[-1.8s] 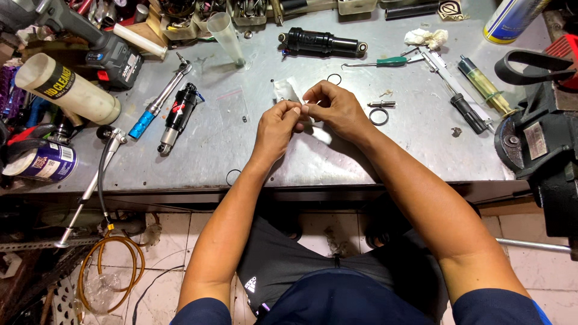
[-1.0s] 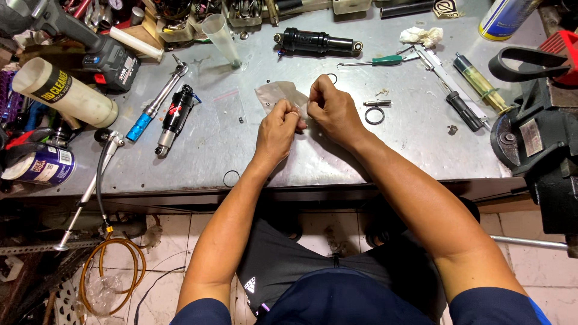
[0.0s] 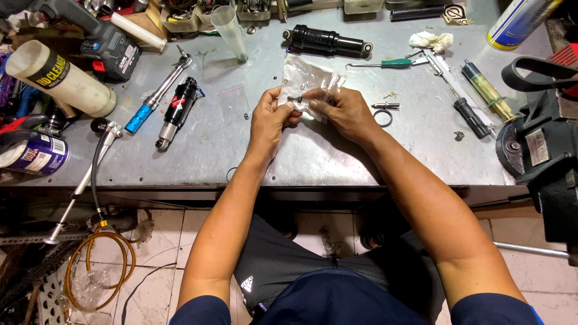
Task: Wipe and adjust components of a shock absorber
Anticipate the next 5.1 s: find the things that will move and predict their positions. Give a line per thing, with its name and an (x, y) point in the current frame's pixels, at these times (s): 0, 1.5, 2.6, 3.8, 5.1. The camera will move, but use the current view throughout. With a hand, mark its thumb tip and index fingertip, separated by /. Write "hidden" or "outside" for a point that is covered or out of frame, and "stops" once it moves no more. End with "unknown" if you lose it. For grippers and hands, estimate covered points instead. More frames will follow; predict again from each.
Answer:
whitish plastic bag of small O-rings: (309, 83) (302, 85) (288, 73) (273, 9) (267, 39)
small black lever pin: (294, 99) (309, 92) (331, 85) hidden hidden
left hand: (292, 104)/(287, 89) (282, 95)/(283, 96) (273, 95)/(269, 84) (305, 117)/(310, 107) (310, 117)/(313, 111)
right hand: (313, 103)/(304, 94) (312, 93)/(311, 84) (331, 79)/(332, 79) (288, 9)/(295, 12) (309, 32)/(302, 28)

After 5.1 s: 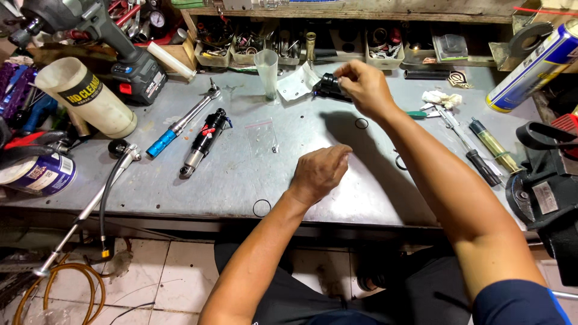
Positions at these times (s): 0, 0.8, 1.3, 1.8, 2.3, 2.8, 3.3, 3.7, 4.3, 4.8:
small black lever pin: hidden (337, 138) (337, 136) (335, 138) (334, 147) (334, 156) stops
clear zip bag with red stripe: (262, 138) (262, 138) (262, 138) (262, 138) (262, 138) (292, 114) (329, 112) (334, 114) (336, 103) (333, 101)
left hand: (345, 157)/(349, 151) (339, 143)/(338, 136) (339, 142)/(336, 143) (338, 141)/(335, 141) (257, 127)/(255, 120) (282, 108)/(278, 104) (329, 104)/(328, 80) (337, 107)/(338, 109) (345, 109)/(341, 111) (307, 105)/(304, 96)
right hand: (342, 81)/(336, 77) (343, 136)/(342, 130) (341, 139)/(338, 134) (338, 140)/(337, 135) (335, 150)/(334, 145) (335, 131)/(334, 126) (345, 109)/(344, 119) (348, 109)/(343, 113) (344, 110)/(349, 114) (358, 101)/(360, 106)

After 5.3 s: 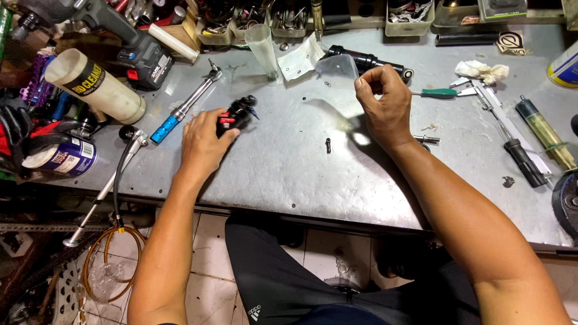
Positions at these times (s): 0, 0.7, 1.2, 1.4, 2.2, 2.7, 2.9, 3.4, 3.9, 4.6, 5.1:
clear zip bag with red stripe: (338, 72) (337, 74) (337, 81) (341, 80) (352, 97) stops
black shock absorber with red and white logo: (226, 121) (275, 114) (278, 117) (276, 114) outside (337, 77) (341, 90) (341, 100) (345, 104) (347, 89) (348, 88)
crumpled white rag: (481, 71) (481, 71) (481, 71) (481, 71) (470, 76) (416, 52) (414, 60) (384, 74) (377, 93) (399, 72) (401, 76)
left hand: (237, 135)/(224, 111) (288, 113)/(282, 89) (294, 127)/(287, 101) (294, 122)/(283, 101) (340, 16)/outside (354, 98)/(350, 58) (357, 107)/(351, 72) (355, 114)/(349, 84) (361, 118)/(355, 87) (355, 106)/(352, 73) (354, 106)/(353, 79)
right hand: (359, 77)/(363, 83) (357, 78)/(361, 85) (356, 81)/(361, 87) (361, 80)/(366, 87) (483, 79)/(479, 72) (431, 51)/(436, 36) (428, 63)/(425, 55) (393, 78)/(397, 69) (364, 92)/(367, 90) (392, 71)/(391, 73) (390, 72)/(388, 75)

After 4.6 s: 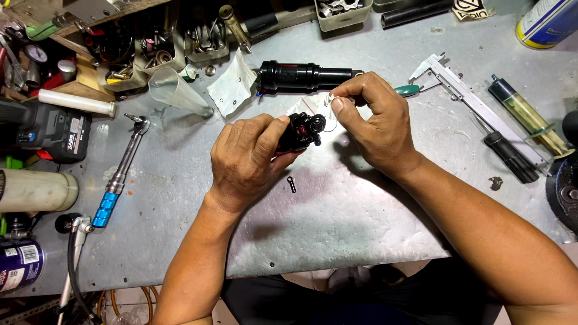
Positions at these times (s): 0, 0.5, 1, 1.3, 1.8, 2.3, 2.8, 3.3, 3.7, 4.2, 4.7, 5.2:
crumpled white rag: (341, 103) (346, 108) (342, 109) (358, 113) (354, 113) (327, 141) (326, 148) (329, 150) (318, 147) (326, 145) (330, 144) (331, 145)
left hand: (303, 147)/(286, 115) (301, 150)/(289, 123) (301, 147)/(288, 108) (303, 144)/(287, 102) (298, 139)/(276, 99) (304, 148)/(291, 109) (311, 154)/(298, 115) (311, 157)/(301, 118) (300, 143)/(283, 104) (294, 137)/(284, 99) (296, 136)/(287, 103) (303, 137)/(288, 102)
right hand: (334, 97)/(334, 96) (332, 99)/(332, 99) (335, 99)/(332, 98) (337, 101)/(329, 96) (330, 102)/(330, 98) (319, 115)/(317, 111) (315, 131)/(313, 127) (314, 129)/(314, 128) (313, 129)/(312, 125) (311, 125)/(313, 124) stops

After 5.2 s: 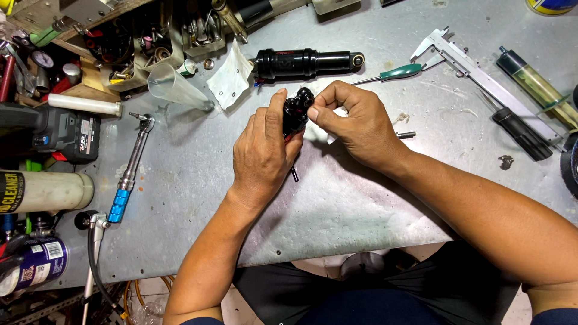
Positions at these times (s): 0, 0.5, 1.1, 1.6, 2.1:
black shock absorber with red and white logo: (291, 120) (292, 120) (289, 120) (290, 120) (229, 141)
crumpled white rag: (325, 129) (325, 129) (332, 126) (359, 97) (383, 70)
left hand: (301, 124)/(283, 89) (301, 124)/(284, 91) (302, 128)/(280, 86) (300, 127)/(279, 88) (235, 152)/(219, 110)
right hand: (306, 113)/(310, 114) (309, 116)/(312, 115) (311, 111)/(313, 111) (333, 79)/(336, 83) (362, 67)/(362, 50)

